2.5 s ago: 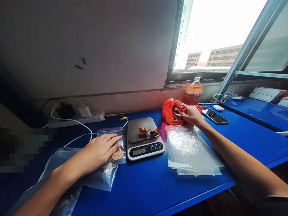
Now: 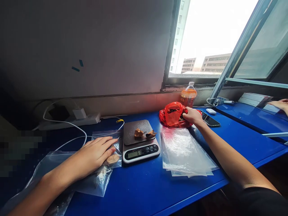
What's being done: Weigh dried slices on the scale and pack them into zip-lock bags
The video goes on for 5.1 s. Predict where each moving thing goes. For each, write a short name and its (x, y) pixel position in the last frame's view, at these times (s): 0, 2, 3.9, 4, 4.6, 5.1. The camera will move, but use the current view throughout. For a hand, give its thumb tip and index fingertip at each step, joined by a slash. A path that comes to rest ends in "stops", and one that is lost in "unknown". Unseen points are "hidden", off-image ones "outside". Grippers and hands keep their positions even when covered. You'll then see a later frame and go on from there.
right hand: (183, 113)/(183, 112) (183, 113)/(185, 113) (181, 108)/(184, 110) (184, 107)/(185, 110) (182, 111)/(179, 110) (185, 108)/(184, 104)

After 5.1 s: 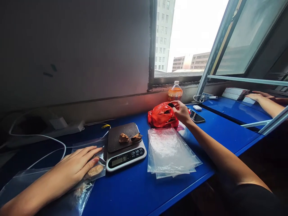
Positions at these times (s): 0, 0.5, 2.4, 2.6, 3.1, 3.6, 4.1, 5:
dark curved dried slice: (171, 105) (152, 108) (128, 133) stops
left hand: (95, 158)/(99, 150) (95, 158)/(101, 150) (96, 162)/(104, 153) (96, 163)/(103, 154) (95, 164)/(103, 154) (96, 163)/(103, 154) (90, 169)/(103, 164) (97, 164)/(103, 155)
right hand: (171, 108)/(170, 105) (155, 110)/(155, 109) (162, 132)/(159, 133) (161, 132)/(157, 133) (162, 134)/(157, 133) (162, 131)/(159, 134) (159, 132)/(161, 135) (158, 139)/(159, 142)

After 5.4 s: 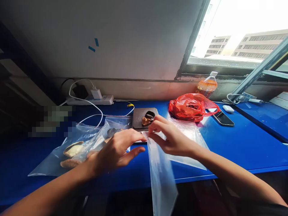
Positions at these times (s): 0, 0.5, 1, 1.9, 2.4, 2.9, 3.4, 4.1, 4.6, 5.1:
tan curled dried slice: (145, 121) (145, 121) (145, 121) (145, 121) (145, 121) (145, 121) (148, 137) (148, 156) (148, 153) hidden
narrow brown dried slice: (156, 123) (156, 123) (156, 123) (156, 123) (157, 123) (145, 157) (145, 155) (142, 167) (142, 166) hidden
dark curved dried slice: (150, 115) (150, 115) (150, 115) (150, 115) (150, 115) (150, 115) (150, 115) (148, 117) (148, 123) (135, 152)
clear zip-lock bag: (161, 177) (148, 179) (144, 179) (129, 172) (140, 173) (142, 168) (143, 166) (141, 166) (140, 168) (135, 158)
left hand: (144, 149)/(148, 144) (144, 154)/(142, 156) (136, 159)/(136, 163) (130, 145)/(121, 153) (139, 153)/(136, 156) (137, 147)/(136, 152) (138, 143)/(137, 148) (141, 142)/(137, 148) (137, 142)/(135, 146) (132, 124)/(129, 127)
right hand: (154, 134)/(154, 137) (145, 153)/(148, 157) (143, 160)/(149, 161) (141, 158)/(146, 158) (159, 125)/(156, 121) (150, 127)/(148, 122) (151, 138)/(149, 136) (151, 121)/(151, 120) (147, 126)/(146, 127) (147, 133)/(151, 136)

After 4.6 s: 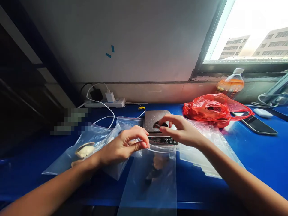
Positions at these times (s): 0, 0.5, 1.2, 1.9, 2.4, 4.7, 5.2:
dark curved dried slice: (159, 125) (144, 158) hidden hidden hidden hidden hidden
clear zip-lock bag: (151, 180) (145, 164) (169, 185) (168, 179) (163, 176) (114, 133) (119, 131)
left hand: (147, 145)/(145, 151) (142, 124)/(138, 127) (147, 144)/(148, 142) (147, 142)/(146, 142) (141, 142)/(141, 151) (131, 153)/(141, 136) (131, 150)/(141, 135)
right hand: (157, 128)/(156, 129) (158, 135)/(162, 139) (153, 147)/(146, 143) (152, 145)/(145, 140) (151, 148)/(144, 140) unknown

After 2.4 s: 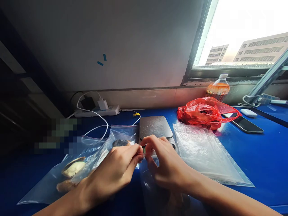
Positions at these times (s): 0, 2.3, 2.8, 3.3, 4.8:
clear zip-lock bag: (166, 191) (111, 145) (116, 142) stops
left hand: (140, 153)/(140, 163) (130, 165)/(140, 145) (129, 162)/(139, 145) (127, 161)/(134, 149) (128, 152)/(132, 146)

